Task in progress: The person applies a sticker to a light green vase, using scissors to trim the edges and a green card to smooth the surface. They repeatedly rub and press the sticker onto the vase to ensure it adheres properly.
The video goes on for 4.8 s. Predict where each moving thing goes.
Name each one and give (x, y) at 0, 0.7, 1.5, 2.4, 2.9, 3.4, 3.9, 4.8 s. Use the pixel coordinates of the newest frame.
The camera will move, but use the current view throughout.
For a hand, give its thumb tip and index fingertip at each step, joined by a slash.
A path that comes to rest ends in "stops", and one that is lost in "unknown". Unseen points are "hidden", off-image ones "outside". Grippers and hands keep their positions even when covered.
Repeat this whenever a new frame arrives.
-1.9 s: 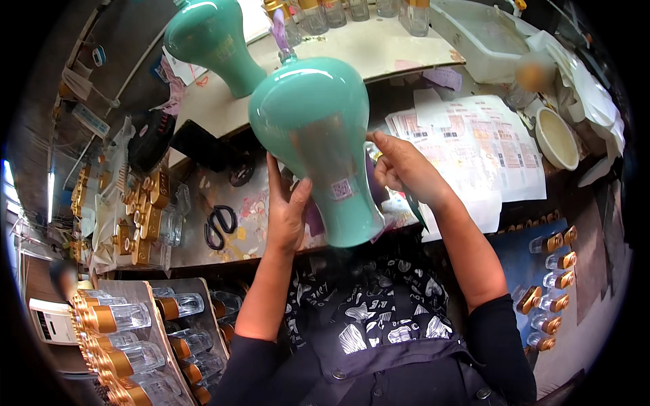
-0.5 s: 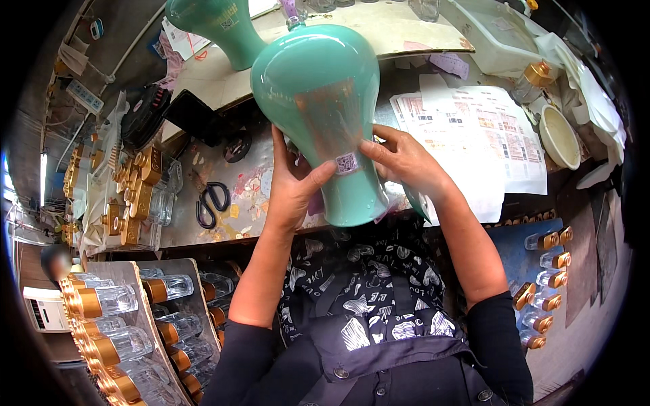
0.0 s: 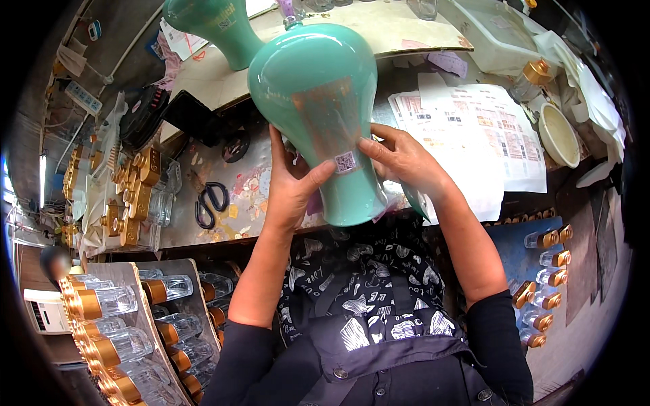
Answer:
green smoothing card: (414, 199) (414, 209) (411, 197) (404, 190) (405, 188) (398, 179) stops
left hand: (336, 165)/(280, 114) (338, 174)/(278, 119) (324, 156)/(265, 109) (319, 141)/(248, 104) (314, 138)/(250, 102) (313, 121)/(246, 91) (305, 107)/(246, 85) (306, 104)/(243, 81)
right hand: (358, 142)/(353, 133) (358, 164)/(359, 142) (359, 139)/(367, 127) (360, 119)/(370, 112) (364, 119)/(370, 111) (351, 113)/(374, 94) (352, 103)/(372, 93) (355, 104)/(369, 89)

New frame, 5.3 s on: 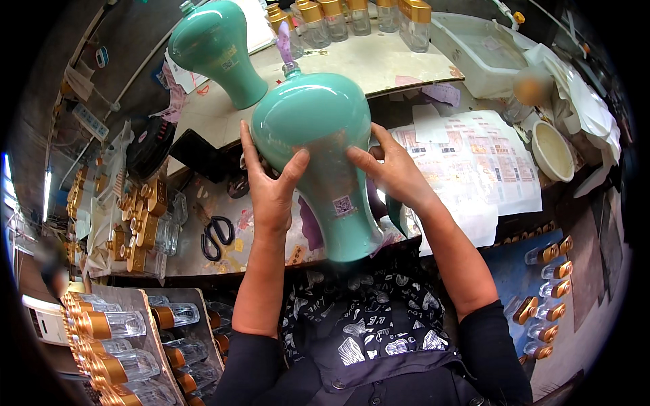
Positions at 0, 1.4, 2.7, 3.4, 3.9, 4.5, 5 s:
green smoothing card: (394, 213) (408, 226) (397, 231) (384, 231) (387, 224) (385, 223) (386, 229)
left hand: (306, 152)/(247, 124) (293, 177)/(259, 149) (334, 193)/(269, 150) (324, 180)/(251, 151) (325, 177)/(250, 149) (321, 167)/(244, 142) (333, 159)/(236, 123)
right hand: (346, 153)/(363, 129) (369, 159)/(358, 160) (351, 165)/(359, 151) (338, 176)/(372, 146) (348, 160)/(372, 144) (346, 167)/(368, 153) (342, 176)/(366, 161)

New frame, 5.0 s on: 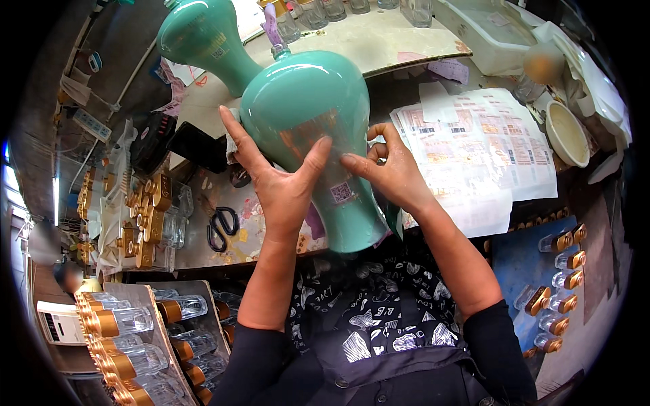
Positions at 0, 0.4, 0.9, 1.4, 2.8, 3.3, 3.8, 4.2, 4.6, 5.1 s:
green smoothing card: (391, 216) (391, 215) (406, 200) (423, 221) (434, 227) (422, 198) (409, 194) (391, 208) (378, 216) (406, 227)
left hand: (328, 143)/(225, 112) (318, 140)/(225, 111) (334, 183)/(264, 142) (293, 174)/(267, 145) (334, 199)/(280, 151) (335, 180)/(258, 145) (324, 200)/(280, 158) (337, 206)/(277, 158) (338, 203)/(279, 159) (338, 199)/(284, 156)
right hand: (342, 161)/(368, 143) (351, 152)/(368, 141) (394, 116)/(381, 138) (399, 137)/(391, 159) (442, 151)/(413, 183) (441, 170)/(419, 174) (414, 191)/(413, 175) (391, 206)/(399, 189) (380, 217)/(391, 199) (392, 183)/(393, 192)

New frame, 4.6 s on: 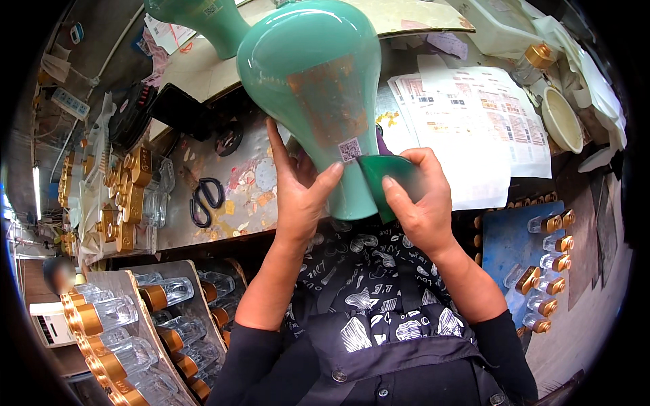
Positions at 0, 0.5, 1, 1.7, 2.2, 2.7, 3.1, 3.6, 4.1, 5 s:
green smoothing card: (384, 181) (416, 196) (402, 190) (404, 189) (405, 189) (404, 178) (396, 151) (426, 164) (416, 161) (355, 208)
left hand: (342, 165)/(272, 120) (342, 161)/(278, 116) (343, 162)/(281, 115) (344, 161)/(282, 115) (343, 159)/(282, 114) (318, 143)/(251, 109) (304, 107)/(284, 82) (316, 147)/(254, 107) (320, 149)/(261, 114) (316, 184)/(288, 153)
right hand: (387, 182)/(398, 163) (399, 147)/(398, 157) (361, 154)/(369, 139) (362, 153)/(369, 137) (363, 151)/(368, 137) (369, 135)/(377, 120) (375, 124)/(385, 90) (377, 143)/(367, 117) (368, 138)/(377, 115) (374, 145)/(379, 147)

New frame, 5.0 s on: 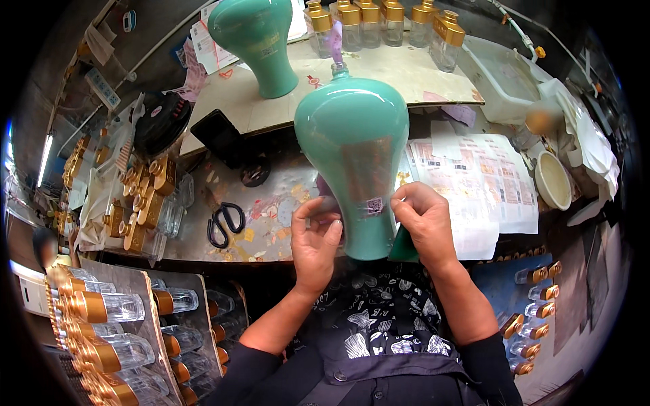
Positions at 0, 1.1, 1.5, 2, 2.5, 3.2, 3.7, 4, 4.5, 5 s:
translucent printed sticker: (369, 175) (370, 177) (363, 204) (333, 241) (184, 241) (182, 258) (225, 277) (237, 275) (237, 250) (251, 246)
green smoothing card: (403, 246) (404, 253) (431, 289) (405, 299) (294, 246) (300, 215) stops
dark-handled scissors: (222, 216) (222, 216) (222, 216) (222, 216) (222, 216) (234, 212) (235, 224) (234, 232) (252, 217) (300, 278)
left hand: (340, 227)/(320, 198) (336, 226)/(326, 201) (327, 213)/(370, 217) (297, 233)/(313, 223) (173, 247)/(173, 230) (182, 265)/(181, 243) (229, 285)/(233, 257) (217, 269)/(236, 257) (222, 260)/(218, 234) (258, 259)/(247, 237)
right hand: (391, 202)/(394, 204) (391, 203)/(392, 207) (397, 236)/(393, 238) (369, 262)/(371, 257) (280, 221)/(280, 216) (239, 232)/(249, 216) (255, 268)/(257, 240) (268, 269)/(267, 241) (265, 255)/(277, 221) (313, 295)/(314, 293)

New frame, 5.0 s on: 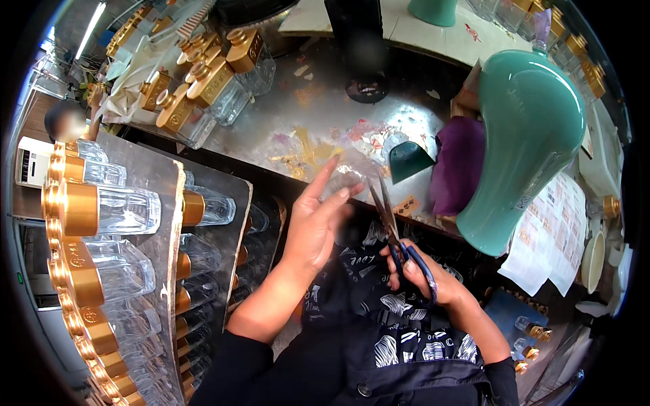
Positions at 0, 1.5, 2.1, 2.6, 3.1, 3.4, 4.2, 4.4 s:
translucent printed sticker: (350, 175) (361, 188) (365, 190) (367, 196) (368, 197) (369, 200) (370, 196) (375, 194)
dark-handled scissors: (394, 239) (411, 254) (413, 254) (417, 252) stops
left hand: (348, 193)/(337, 158) (360, 205)/(346, 168) (366, 205)/(352, 167) (380, 209)/(361, 168) (380, 213)/(362, 170) (369, 214)/(361, 172) (384, 209)/(360, 166) (388, 209)/(363, 168)
right hand: (400, 264)/(385, 255) (398, 273)/(386, 261) (399, 274)/(389, 260) (421, 288)/(399, 265) (425, 292)/(399, 258) (421, 291)/(400, 258) (421, 291)/(400, 262) (413, 291)/(403, 254)

